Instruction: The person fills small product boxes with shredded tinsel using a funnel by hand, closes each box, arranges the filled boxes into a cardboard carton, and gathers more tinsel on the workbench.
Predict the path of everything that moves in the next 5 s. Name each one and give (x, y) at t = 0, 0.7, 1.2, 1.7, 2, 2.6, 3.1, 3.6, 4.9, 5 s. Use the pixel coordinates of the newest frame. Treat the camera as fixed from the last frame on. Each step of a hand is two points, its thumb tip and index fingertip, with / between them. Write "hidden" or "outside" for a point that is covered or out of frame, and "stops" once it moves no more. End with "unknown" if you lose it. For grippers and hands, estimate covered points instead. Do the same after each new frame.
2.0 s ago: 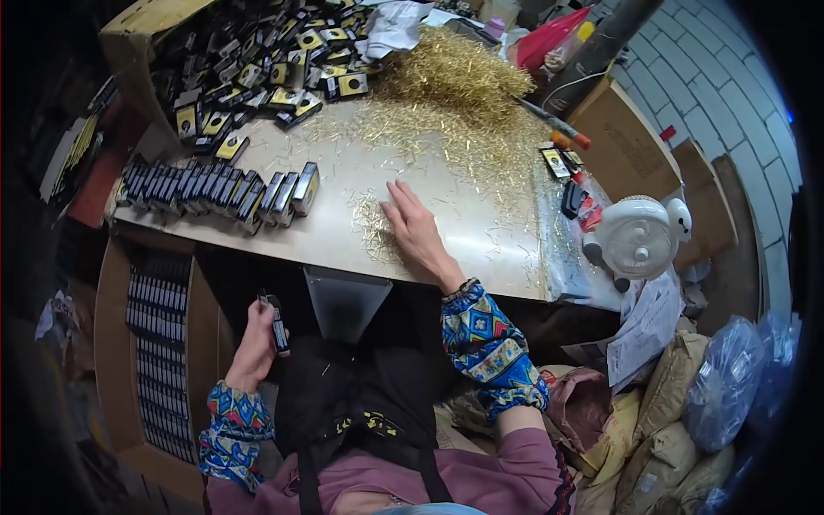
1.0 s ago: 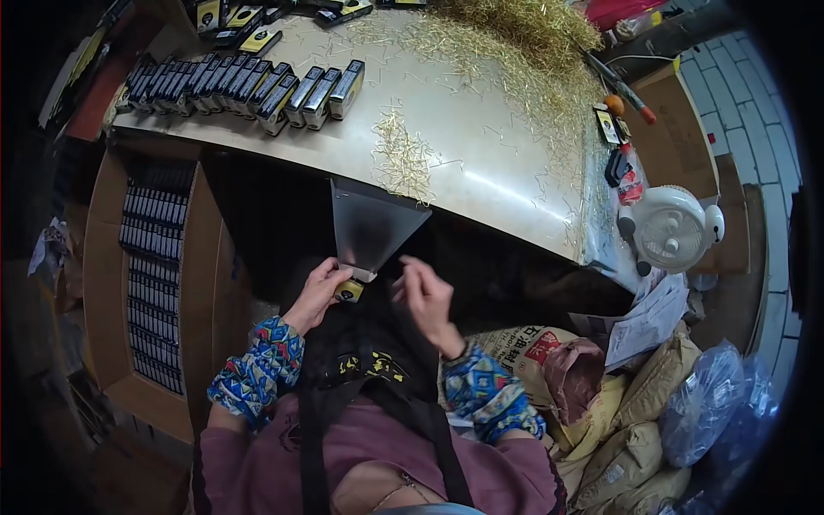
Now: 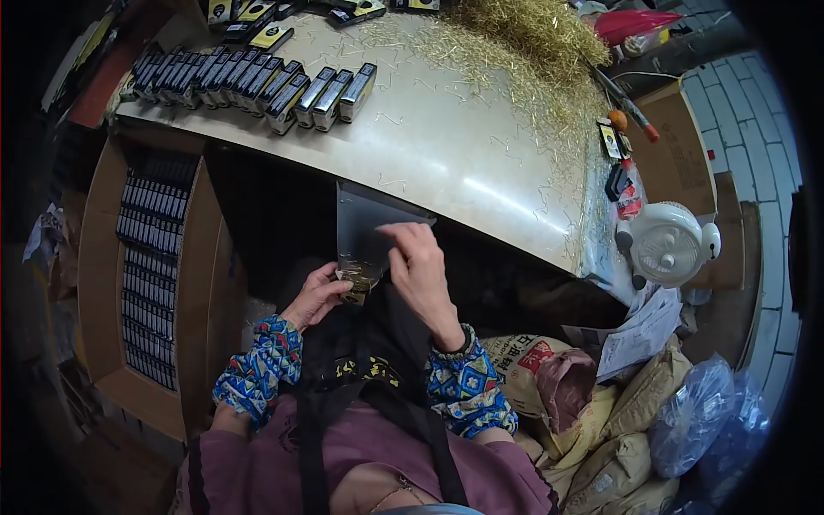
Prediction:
small black and yellow box: (353, 288) (332, 289) (357, 254) (365, 246) (365, 255) (362, 244) (374, 239) (434, 171) (339, 104) (339, 104)
left hand: (350, 283)/(354, 267) (341, 304)/(323, 266) (366, 276)/(345, 221) (380, 268)/(350, 210) (381, 268)/(355, 223) (371, 261)/(353, 225) (393, 259)/(369, 206) (385, 205)/(375, 174) (182, 65)/(143, 74) (194, 71)/(164, 70)
right hand: (398, 243)/(384, 227) (358, 297)/(351, 273) (387, 241)/(384, 234) (402, 240)/(409, 223) (377, 259)/(378, 240) (369, 253)/(374, 237) (387, 246)/(387, 229) (446, 180)/(451, 155) (257, 0)/(265, 14) (317, 2)/(324, 21)

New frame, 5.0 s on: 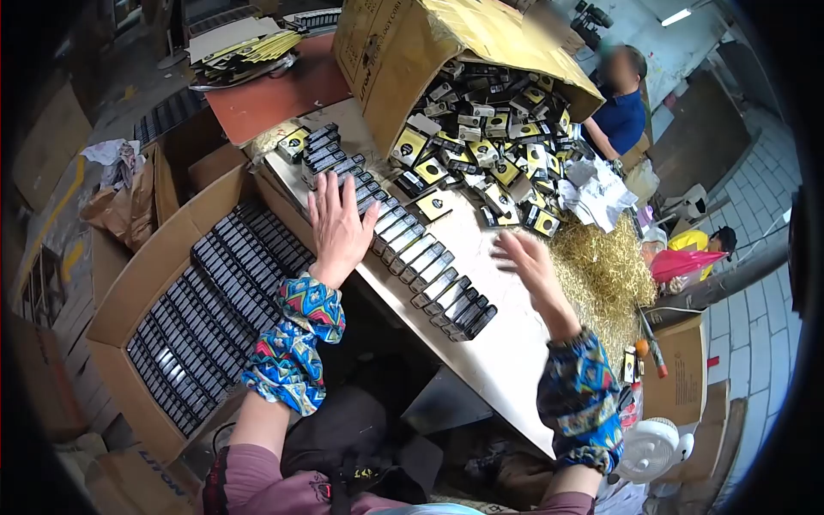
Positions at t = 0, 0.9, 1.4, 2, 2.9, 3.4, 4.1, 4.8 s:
small black and yellow box: (480, 321) (478, 326) (508, 304) (498, 311) hidden hidden hidden hidden
row of filled black boxes: (407, 245) (414, 251) (423, 245) (417, 253) (216, 319) (215, 299) (223, 307) hidden
left hand: (375, 204)/(347, 176) (386, 212)/(357, 166) (375, 182)/(340, 165) (358, 204)/(337, 189) (185, 265)/(170, 265) (255, 362)/(260, 335) (205, 309)/(188, 303) (424, 205)/(458, 210)
right hand: (505, 233)/(493, 239) (476, 319)/(471, 332) (478, 307)/(507, 293) (495, 304)/(492, 299) (239, 358)/(252, 363) (256, 330)/(249, 333) (386, 396)/(387, 381) (510, 262)/(520, 255)

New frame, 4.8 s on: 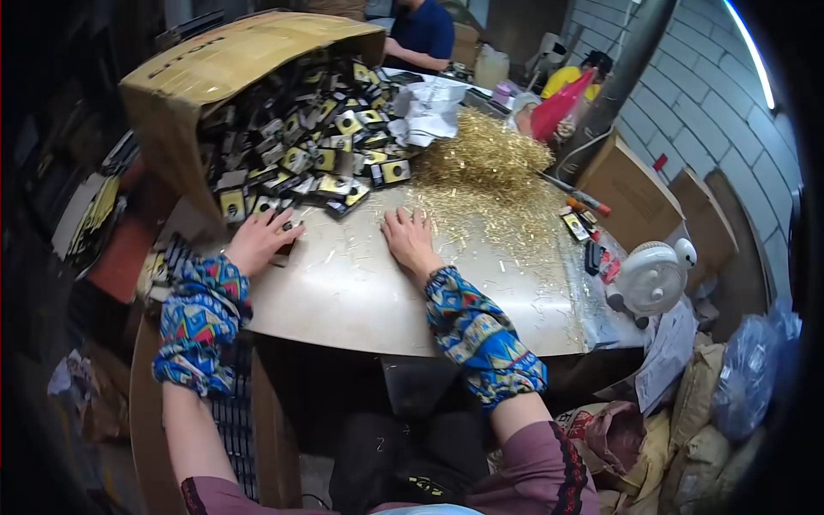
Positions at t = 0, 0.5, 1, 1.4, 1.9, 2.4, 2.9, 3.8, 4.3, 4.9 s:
small black and yellow box: (283, 241) (323, 245) (358, 374) (377, 433) (405, 433) (401, 430) (406, 418) (420, 394) (427, 400) (424, 403)
small bunch of gold tinsel: hidden (429, 279) (425, 287) (410, 329) (423, 412) hidden hidden hidden hidden hidden
left hand: (272, 242)/(299, 225) (322, 263)/(322, 229) (348, 348)/(364, 362) (377, 421)/(374, 414) (404, 423)/(400, 413) (404, 441)/(388, 414) (422, 428)/(394, 390) (429, 406)/(406, 374) (440, 406)/(416, 381) (436, 410)/(413, 381)
right hand: (382, 228)/(389, 215) (448, 264)/(448, 247) (437, 299)/(435, 278) (410, 324)/(403, 300) (439, 380)/(428, 369) (420, 426)/(411, 413) (428, 420)/(425, 410) (440, 400)/(437, 381) (434, 402)/(435, 382) (432, 399)/(427, 387)

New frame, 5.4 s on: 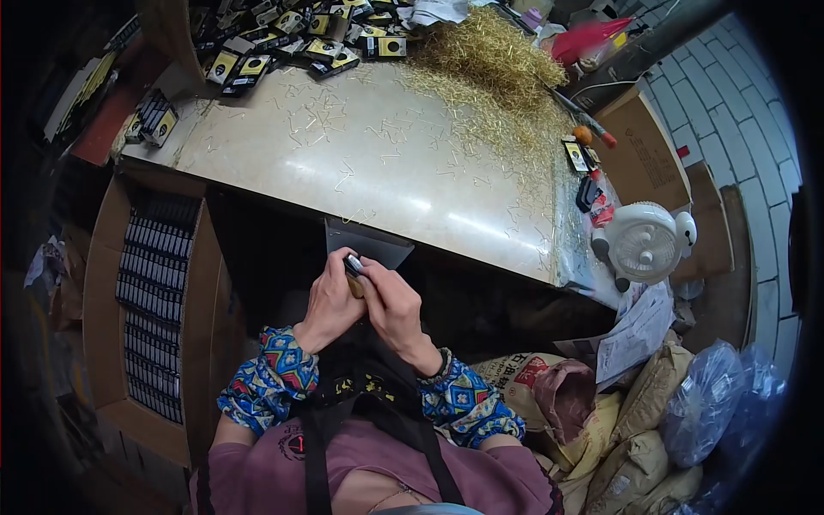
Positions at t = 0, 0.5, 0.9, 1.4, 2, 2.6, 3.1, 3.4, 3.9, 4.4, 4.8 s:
small black and yellow box: (355, 274) (414, 211) (147, 113) (173, 126) stops
small black and yellow box: hidden hidden hidden (220, 74) (289, 158) (278, 255) (341, 323) (343, 320) (343, 311) (337, 301) (358, 300)
small bunch of gold tinsel: hidden hidden hidden hidden (441, 183) (408, 193) (354, 269) (348, 304) hidden hidden hidden
left hand: (370, 288)/(349, 251) (398, 217)/(382, 183) (186, 105)/(176, 92) (259, 76)/(238, 56) (298, 167)/(284, 130) (266, 227)/(288, 226) (343, 305)/(342, 294) (343, 308)/(343, 296) (351, 330)/(332, 295) (350, 315)/(320, 270) (369, 326)/(348, 269)
right hand: (364, 279)/(365, 268) (434, 214)/(435, 197) (312, 160)/(312, 131) (442, 158)/(449, 140) (452, 161)/(457, 147) (417, 191)/(421, 166) (349, 240)/(354, 207) (374, 203)/(380, 177) (343, 329)/(334, 314) (363, 304)/(362, 287) (359, 297)/(367, 258)

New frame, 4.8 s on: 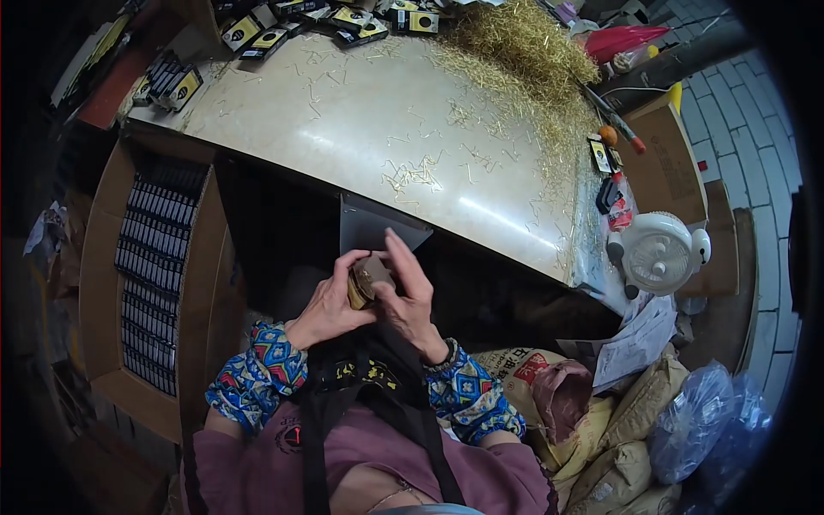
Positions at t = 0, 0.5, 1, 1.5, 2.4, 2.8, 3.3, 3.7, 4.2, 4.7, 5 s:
small black and yellow box: (367, 282) (356, 273) (362, 273) (385, 257) (189, 92) stops
small black and yellow box: (265, 42) (265, 42) (265, 42) (265, 42) (272, 36) (297, 71) (311, 111) (292, 231) (348, 302) (347, 287) (343, 297)
small bunch of gold tinsel: hidden hidden hidden hidden hidden (477, 169) (412, 155) (403, 166) (362, 265) (353, 272) hidden
left hand: (379, 312)/(363, 250) (370, 284)/(347, 242) (368, 284)/(354, 250) (391, 285)/(371, 229) (280, 45)/(264, 43) (298, 79)/(288, 54) (309, 141)/(296, 99) (280, 206)/(295, 199) (352, 288)/(354, 279) (363, 306)/(344, 275) (350, 310)/(338, 277)
right hand: (372, 282)/(385, 241) (372, 285)/(371, 263) (371, 271)/(372, 261) (408, 256)/(409, 246) (495, 146)/(500, 133) (500, 168)/(515, 152) (430, 134)/(440, 113) (415, 152)/(423, 125) (374, 232)/(374, 201) (359, 297)/(355, 286) (357, 303)/(348, 282)

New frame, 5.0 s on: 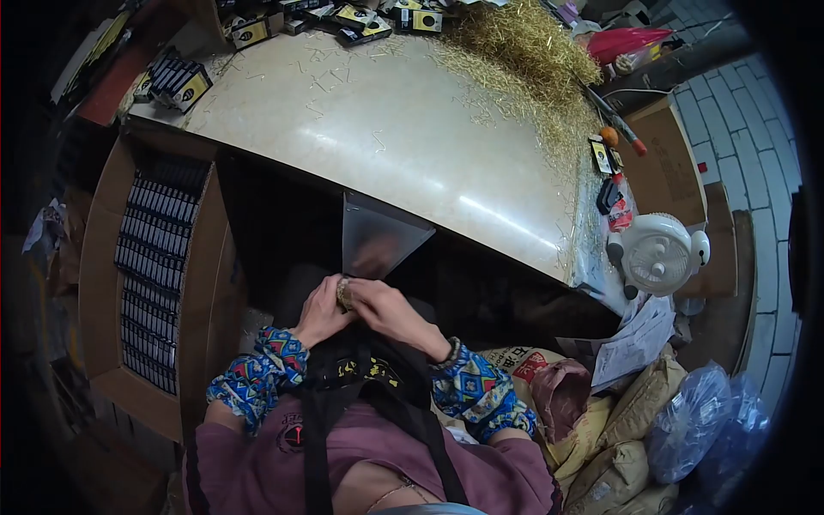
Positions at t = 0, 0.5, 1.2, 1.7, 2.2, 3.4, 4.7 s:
small black and yellow box: (345, 295) (358, 278) (377, 245) (374, 244) (383, 257) (379, 258) (465, 177)
left hand: (351, 308)/(340, 275) (369, 297)/(353, 242) (386, 263)/(371, 218) (393, 266)/(368, 203) (389, 286)/(383, 220) (387, 272)/(371, 230) (397, 228)/(394, 196)
right hand: (359, 302)/(350, 280) (380, 270)/(377, 258) (394, 252)/(389, 226) (396, 256)/(396, 231) (417, 253)/(424, 222) (392, 253)/(393, 243) (462, 184)/(478, 154)

